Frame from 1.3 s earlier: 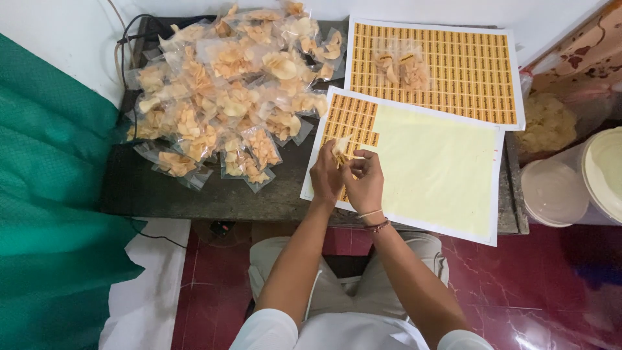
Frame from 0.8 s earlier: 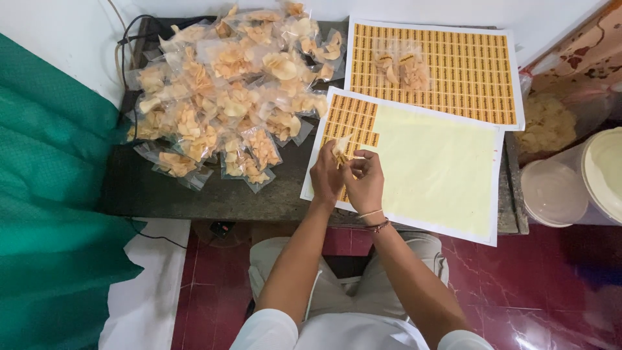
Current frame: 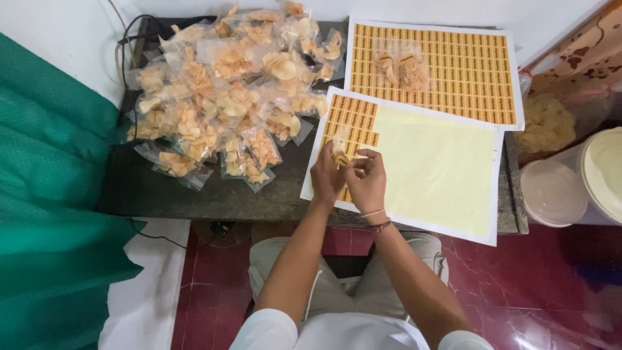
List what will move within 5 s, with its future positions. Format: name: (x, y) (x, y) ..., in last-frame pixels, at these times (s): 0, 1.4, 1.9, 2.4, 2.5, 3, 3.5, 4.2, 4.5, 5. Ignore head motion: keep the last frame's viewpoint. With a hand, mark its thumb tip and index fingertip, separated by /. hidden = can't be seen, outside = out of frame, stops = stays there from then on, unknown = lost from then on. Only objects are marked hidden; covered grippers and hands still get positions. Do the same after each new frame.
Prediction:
small yellow label sticker: (342, 160) (348, 148) (348, 147) (348, 147) (348, 147) (346, 148) (346, 147) hidden hidden hidden
right hand: (349, 167)/(358, 153) (352, 150)/(361, 130) (351, 150)/(360, 130) (351, 149)/(360, 127) (351, 150)/(361, 127) (350, 149)/(361, 127) (353, 154)/(362, 129) (353, 158)/(362, 131) (351, 160)/(360, 132) (350, 163)/(360, 134)

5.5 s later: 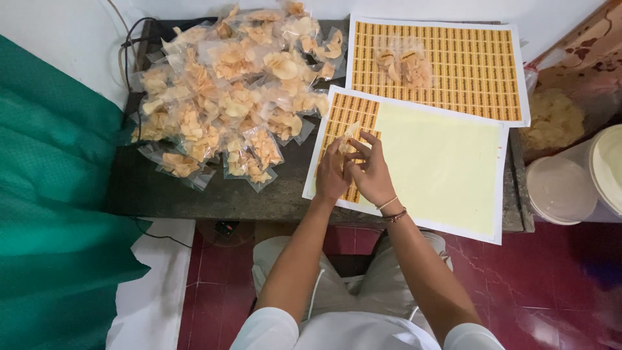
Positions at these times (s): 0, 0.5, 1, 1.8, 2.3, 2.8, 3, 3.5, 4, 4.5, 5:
left hand: (349, 157)/(340, 138) (350, 158)/(342, 139) (355, 160)/(343, 138) (354, 161)/(342, 139) (350, 158)/(342, 138) (349, 158)/(341, 140) (350, 157)/(343, 139) (351, 154)/(342, 138) (352, 160)/(342, 135) (354, 165)/(352, 150) (354, 164)/(352, 151)
right hand: (352, 166)/(361, 133) (347, 170)/(359, 135) (346, 171)/(359, 135) (347, 172)/(358, 138) (347, 171)/(358, 139) (348, 173)/(361, 138) (348, 173)/(361, 138) (355, 170)/(368, 135) (360, 150)/(358, 143) (356, 155)/(355, 155) (357, 155)/(356, 158)

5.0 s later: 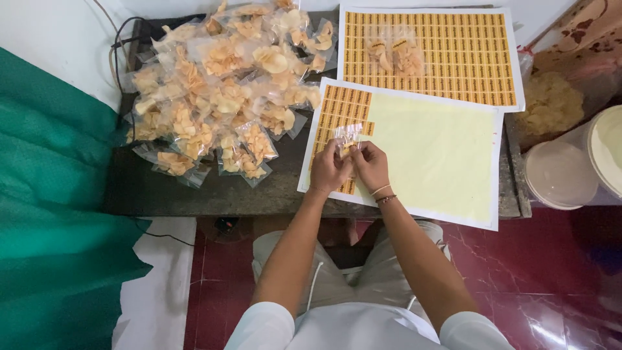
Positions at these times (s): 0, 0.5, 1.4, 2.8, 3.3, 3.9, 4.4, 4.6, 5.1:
left hand: (348, 156)/(346, 144) (346, 155)/(344, 149) (348, 154)/(347, 150) (347, 152)/(346, 159) stops

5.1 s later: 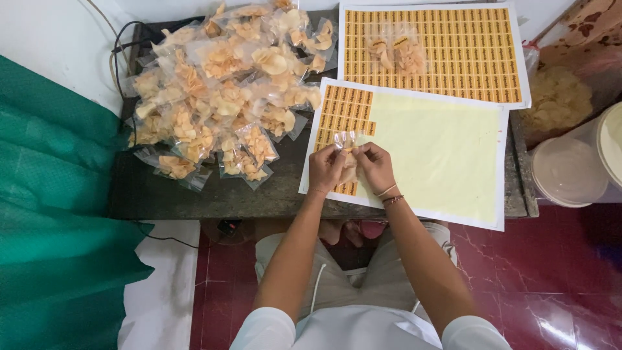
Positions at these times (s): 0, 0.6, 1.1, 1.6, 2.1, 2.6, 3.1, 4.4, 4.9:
small clear bag of pale chips: (348, 157) (348, 158) (345, 158) (347, 160) (341, 157) (395, 99) (412, 64) (414, 47) (414, 47)
small yellow label sticker: hidden (350, 150) (349, 150) (349, 151) (342, 145) (399, 85) (419, 53) (425, 39) (425, 39)
left hand: (343, 150)/(343, 162) (343, 151)/(344, 160) (342, 150)/(342, 159) (341, 148)/(340, 162) (336, 145)/(337, 159) (347, 153)/(352, 149) (363, 165)/(359, 151) (354, 149)/(347, 157) (357, 157)/(352, 141)
right hand: (354, 146)/(354, 151) (355, 147)/(356, 155) (353, 147)/(352, 149) (352, 146)/(351, 147) (346, 146)/(347, 149) (407, 82)/(400, 85) (410, 70)/(420, 63) (360, 142)/(362, 125) (367, 146)/(369, 126)

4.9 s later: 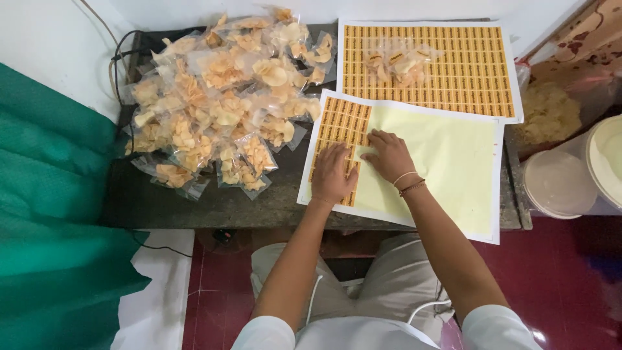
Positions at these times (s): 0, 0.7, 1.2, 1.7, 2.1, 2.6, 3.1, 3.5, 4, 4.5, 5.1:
small yellow label sticker: hidden hidden hidden hidden (365, 140) (366, 139) hidden hidden hidden (384, 122) (372, 132)
right hand: (365, 156)/(368, 136) (364, 149)/(365, 139) (364, 149)/(363, 141) (367, 143)/(365, 139) (366, 146)/(366, 140) (367, 140)/(365, 138) (371, 139)/(373, 138) (375, 134)/(376, 134) (377, 132)/(377, 132) (395, 118)/(389, 121) (380, 129)/(376, 132)

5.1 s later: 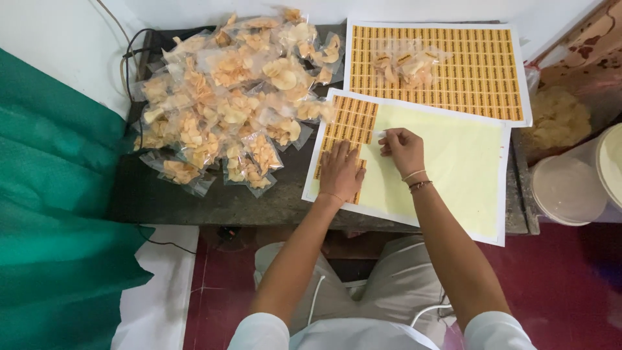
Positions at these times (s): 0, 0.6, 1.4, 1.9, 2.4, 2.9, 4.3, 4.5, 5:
small yellow label sticker: (380, 134) (359, 156) (358, 163) (364, 165) (369, 165) (367, 164) (382, 158) stops
small clear bag of orange chips: hidden hidden hidden hidden hidden (266, 110) (356, 185) stops
left hand: (364, 169)/(356, 151) (363, 157)/(353, 147) (350, 168)/(342, 161) (344, 166)/(341, 154) (282, 126)/(272, 128) (268, 117)/(268, 118) (342, 160)/(344, 156) (342, 160)/(344, 158) (355, 172)/(345, 149)
right hand: (388, 132)/(384, 135) (374, 150)/(361, 146) (374, 165)/(376, 151) (371, 164)/(372, 165) (381, 162)/(375, 162) (380, 161)/(374, 162) (380, 165)/(387, 157) (380, 166)/(387, 158) (375, 168)/(386, 156)

